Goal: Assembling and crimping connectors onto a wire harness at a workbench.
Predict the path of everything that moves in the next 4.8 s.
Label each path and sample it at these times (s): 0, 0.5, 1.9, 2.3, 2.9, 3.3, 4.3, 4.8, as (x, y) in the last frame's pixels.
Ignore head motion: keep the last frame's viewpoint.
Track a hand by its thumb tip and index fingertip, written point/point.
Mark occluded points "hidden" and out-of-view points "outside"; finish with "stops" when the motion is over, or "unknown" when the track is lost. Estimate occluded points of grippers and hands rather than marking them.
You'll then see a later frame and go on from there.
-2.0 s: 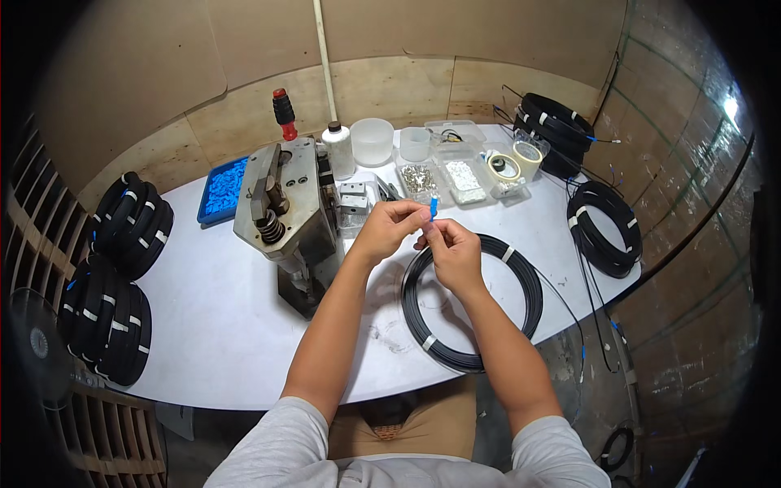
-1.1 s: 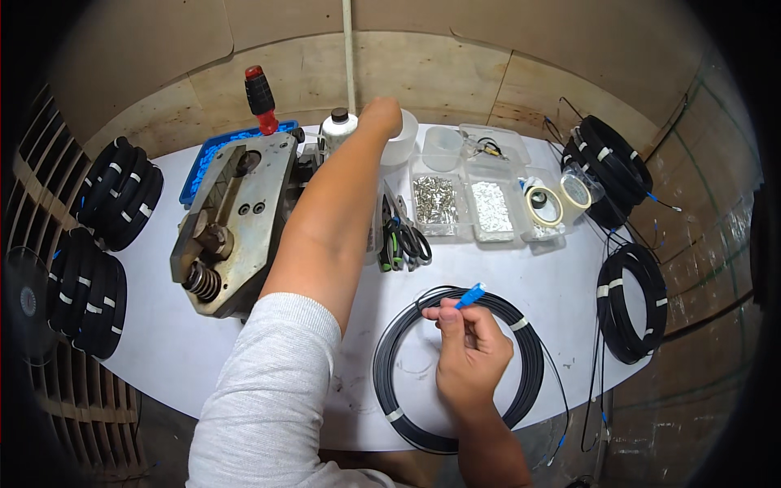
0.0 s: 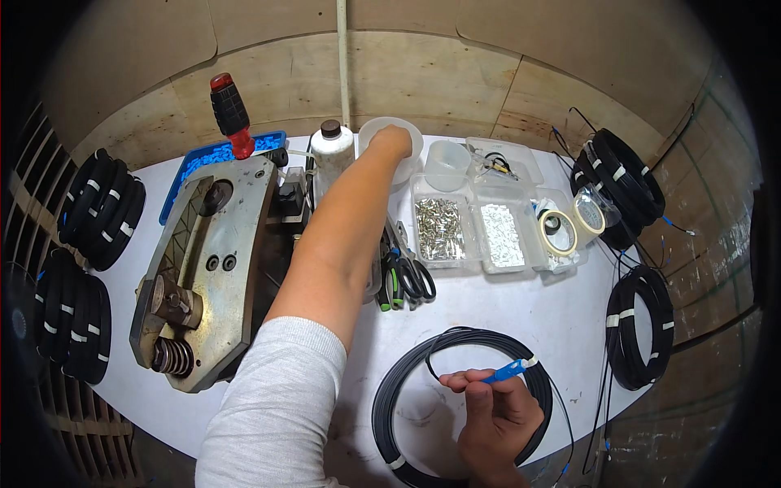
left hand: (399, 151)/(399, 149) (392, 141)/(393, 136) (443, 278)/(452, 263) (436, 284)/(446, 273) (431, 281)/(442, 271) (431, 282)/(444, 273) stops
right hand: (477, 380)/(471, 378) (462, 375)/(460, 373) (439, 325)/(427, 326) (432, 326)/(420, 330) (433, 324)/(422, 321) unknown

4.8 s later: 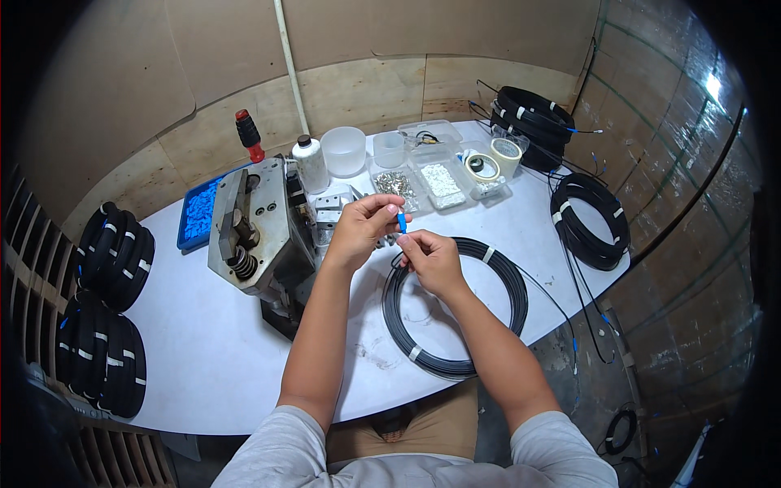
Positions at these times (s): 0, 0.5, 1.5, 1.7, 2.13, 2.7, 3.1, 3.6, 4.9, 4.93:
left hand: (395, 206)/(402, 201) (395, 209)/(403, 207) (403, 227)/(403, 202) stops

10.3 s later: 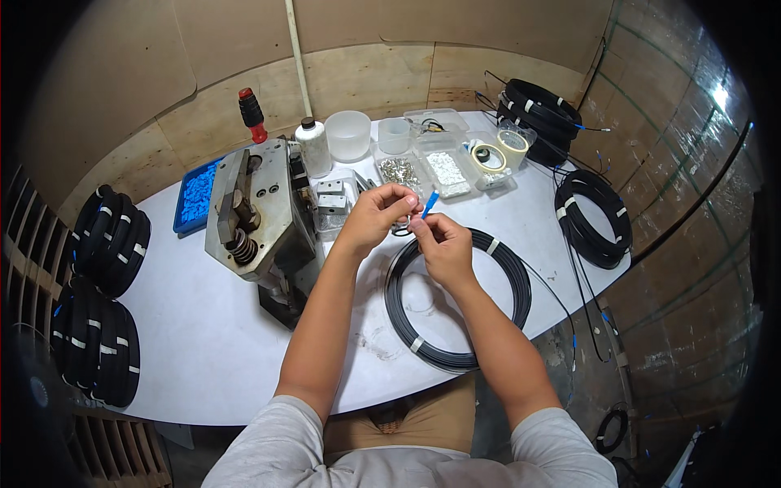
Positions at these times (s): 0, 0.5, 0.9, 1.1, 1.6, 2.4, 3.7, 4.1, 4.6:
black cable coil with blue connectors: (458, 298) (459, 297) (457, 301) (458, 303) (459, 301) (461, 294) (485, 244) (488, 242) (494, 243)
left hand: (414, 200)/(416, 201) (412, 222)/(413, 223) (413, 249)/(410, 242) (406, 257)/(403, 250) (416, 264)/(400, 240) (402, 265)/(396, 246) (416, 213)/(405, 200) (413, 197)/(406, 188) (477, 217)/(437, 169)
right hand: (413, 221)/(411, 228) (418, 242)/(422, 241) (434, 301)/(438, 297) (429, 310)/(430, 307) (413, 324)/(412, 319) (505, 276)/(518, 274) (554, 225)/(553, 222) (560, 232)/(562, 225) (557, 237)/(566, 227)

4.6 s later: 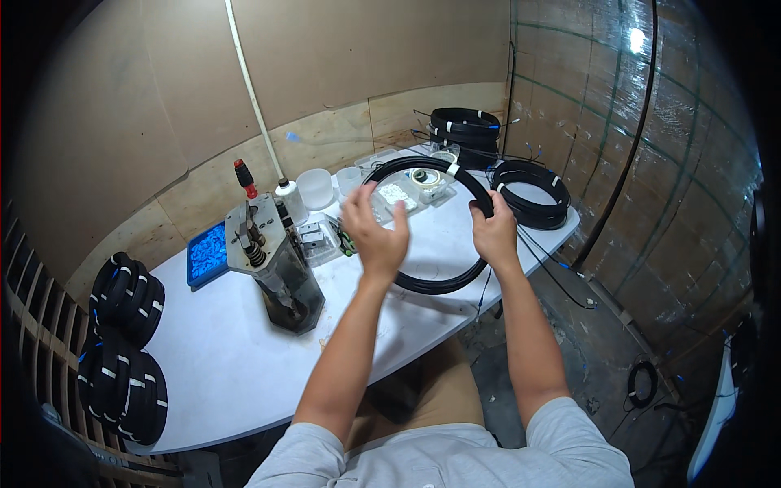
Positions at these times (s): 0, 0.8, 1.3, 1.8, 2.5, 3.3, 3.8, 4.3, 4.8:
black cable coil with blue connectors: (427, 224) (421, 223) (416, 233) (415, 228) (429, 222) (424, 230) (426, 230) (429, 228) (441, 236)
left hand: (405, 207)/(370, 184) (447, 175)/(448, 192) (413, 191)/(415, 206) (365, 195)/(385, 213) (374, 194)/(374, 195) (373, 205)/(372, 204) (374, 207)/(373, 203) (375, 196)/(375, 202) (381, 210)/(383, 219)
right hand: (472, 204)/(477, 196) (436, 251)/(458, 224) (455, 168)/(468, 112) (450, 176)/(468, 157) (467, 168)/(479, 161) (481, 209)/(490, 209) (474, 198)/(474, 192) (483, 192)/(483, 195) (486, 214)/(492, 205)

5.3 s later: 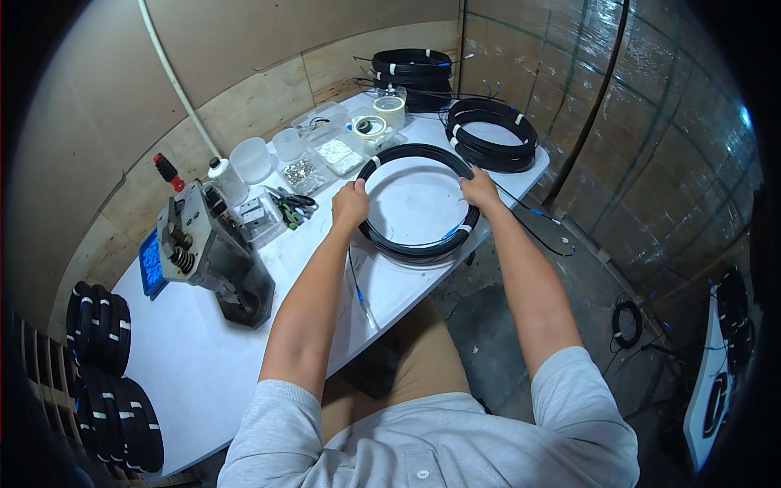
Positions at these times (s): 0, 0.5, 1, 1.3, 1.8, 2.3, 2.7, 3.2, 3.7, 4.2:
black cable coil with blue connectors: (416, 204) (415, 210) (417, 213) (418, 212) (423, 212) (420, 209) (416, 206) (410, 219) (396, 223) (394, 223)
left hand: (361, 179)/(359, 189) (364, 185)/(358, 194) (364, 186)/(357, 197) (365, 185)/(357, 197) (368, 188)/(361, 200) (341, 216)/(337, 217) (311, 259)/(312, 259) (278, 294)/(275, 287) (246, 312)/(247, 308) (240, 308)/(241, 304)
right hand: (461, 180)/(466, 176) (460, 193)/(468, 183) (455, 198)/(468, 182) (449, 179)/(464, 177) (381, 175)/(380, 169) (362, 191)/(364, 188) (319, 257)/(307, 243) (303, 271)/(305, 269) (268, 297)/(266, 292) (271, 292)/(262, 286)

